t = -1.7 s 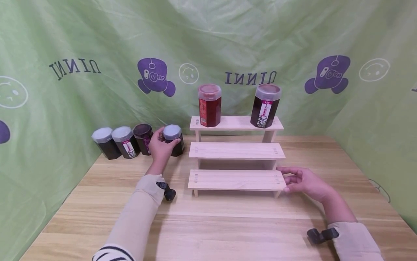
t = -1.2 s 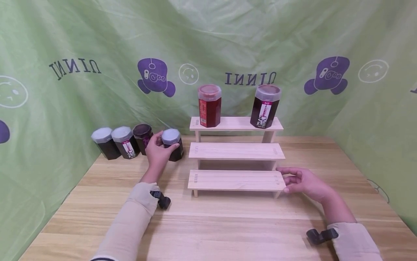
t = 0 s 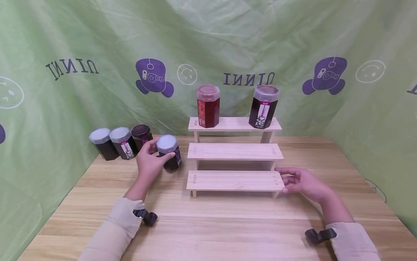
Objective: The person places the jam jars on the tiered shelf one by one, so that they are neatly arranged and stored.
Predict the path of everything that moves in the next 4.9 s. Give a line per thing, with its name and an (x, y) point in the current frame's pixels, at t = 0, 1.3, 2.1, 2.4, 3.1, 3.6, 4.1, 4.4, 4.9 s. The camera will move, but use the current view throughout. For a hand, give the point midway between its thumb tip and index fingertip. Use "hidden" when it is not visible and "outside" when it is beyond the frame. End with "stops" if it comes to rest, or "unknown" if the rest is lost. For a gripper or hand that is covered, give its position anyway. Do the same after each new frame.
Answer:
dark jam jar with white lid and blue label: (169, 153) (173, 160) (178, 162) (184, 163) (205, 162) (216, 161) (230, 156) (237, 154) (246, 149)
left hand: (165, 146) (168, 155) (173, 156) (179, 156) (202, 154) (215, 152) (229, 147) (236, 143) (245, 138)

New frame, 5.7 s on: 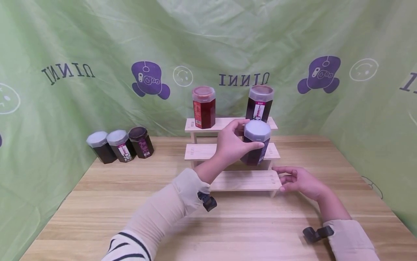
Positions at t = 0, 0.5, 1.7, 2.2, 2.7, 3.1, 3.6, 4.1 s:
dark jam jar with white lid and blue label: (256, 142) (261, 139) (263, 136) stops
left hand: (257, 132) (262, 129) (257, 132) (246, 138) (235, 147) (223, 151) (210, 152) (196, 152)

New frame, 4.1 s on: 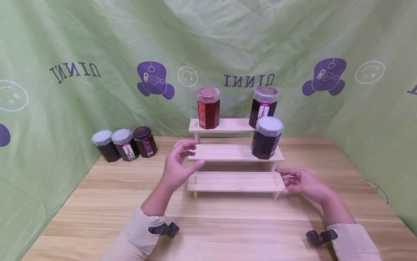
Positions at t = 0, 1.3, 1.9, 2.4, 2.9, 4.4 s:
dark jam jar with purple lid: (145, 141) (145, 141) (145, 141) (145, 141) (145, 141) (161, 144)
left hand: (200, 152) (158, 142) (143, 143) (143, 144) (144, 140) (159, 140)

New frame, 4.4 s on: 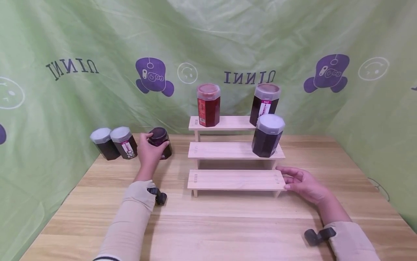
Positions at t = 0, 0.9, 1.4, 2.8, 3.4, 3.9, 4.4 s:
dark jam jar with purple lid: (160, 143) (164, 148) (164, 151) (167, 145) (170, 142) (182, 142) (192, 143)
left hand: (158, 138) (161, 143) (159, 145) (161, 136) (162, 132) (175, 134) (188, 135)

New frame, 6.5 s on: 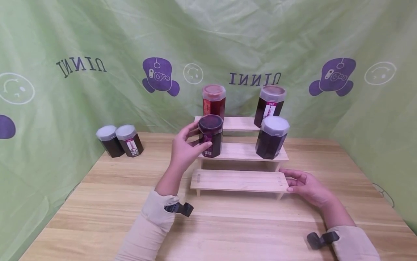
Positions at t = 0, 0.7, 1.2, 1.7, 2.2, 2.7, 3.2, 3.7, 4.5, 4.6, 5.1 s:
left hand: (205, 132) (198, 140) (192, 139) (182, 137) (168, 134) (153, 133) (137, 135) (124, 138) (121, 141) (122, 139) (126, 136)

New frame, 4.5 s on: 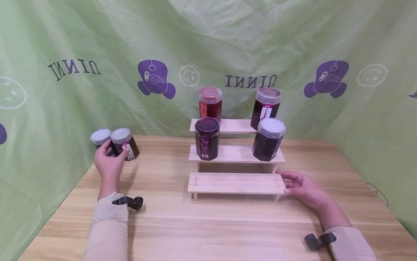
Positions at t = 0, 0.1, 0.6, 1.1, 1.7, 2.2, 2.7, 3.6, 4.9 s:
dark jam jar with white lid and pink-white label: (124, 144) (124, 144) (125, 145) (129, 147) (133, 153) (138, 158) (143, 160) (152, 163) (180, 170)
left hand: (116, 145) (117, 143) (121, 140) (124, 142) (128, 148) (132, 152) (137, 155) (144, 159) (173, 167)

